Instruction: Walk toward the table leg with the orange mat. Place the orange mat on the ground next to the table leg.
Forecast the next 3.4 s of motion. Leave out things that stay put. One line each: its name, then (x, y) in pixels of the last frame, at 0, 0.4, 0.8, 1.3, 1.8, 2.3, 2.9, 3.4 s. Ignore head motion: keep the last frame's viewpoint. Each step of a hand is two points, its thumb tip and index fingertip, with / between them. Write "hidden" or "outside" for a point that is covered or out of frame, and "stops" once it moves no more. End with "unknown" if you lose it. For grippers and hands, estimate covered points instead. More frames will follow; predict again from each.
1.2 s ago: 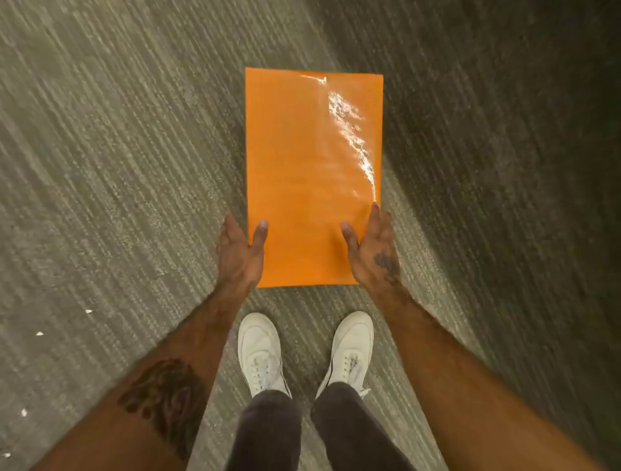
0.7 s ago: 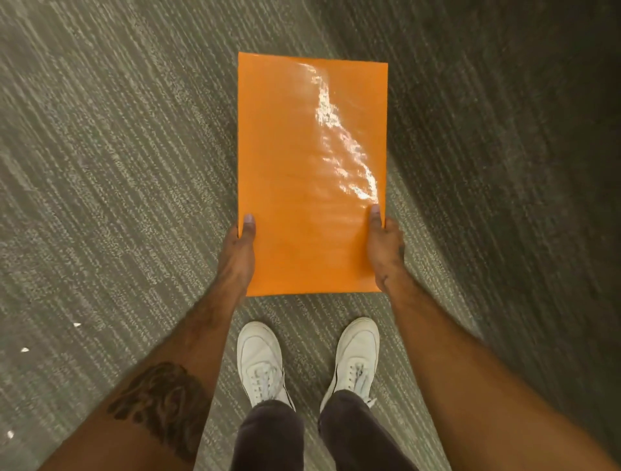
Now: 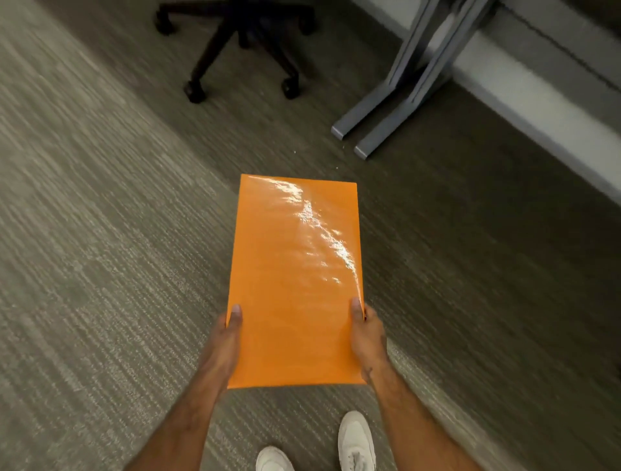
glossy orange box-shaped mat: (298, 278) (357, 220) (395, 179) (405, 173) (408, 176) (406, 177) (418, 155) (425, 138)
left hand: (235, 302)/(236, 304) (293, 220)/(290, 229) (340, 164)/(334, 177) (362, 157)/(356, 175) (369, 166)/(366, 177) (369, 174)/(364, 175) (378, 167)/(378, 157) (385, 152)/(383, 144)
right hand: (356, 296)/(350, 300) (407, 254)/(395, 264) (435, 220)/(417, 234) (430, 211)/(416, 222) (431, 207)/(419, 216) (420, 214)/(419, 225) (418, 195)/(421, 195) (427, 179)/(425, 184)

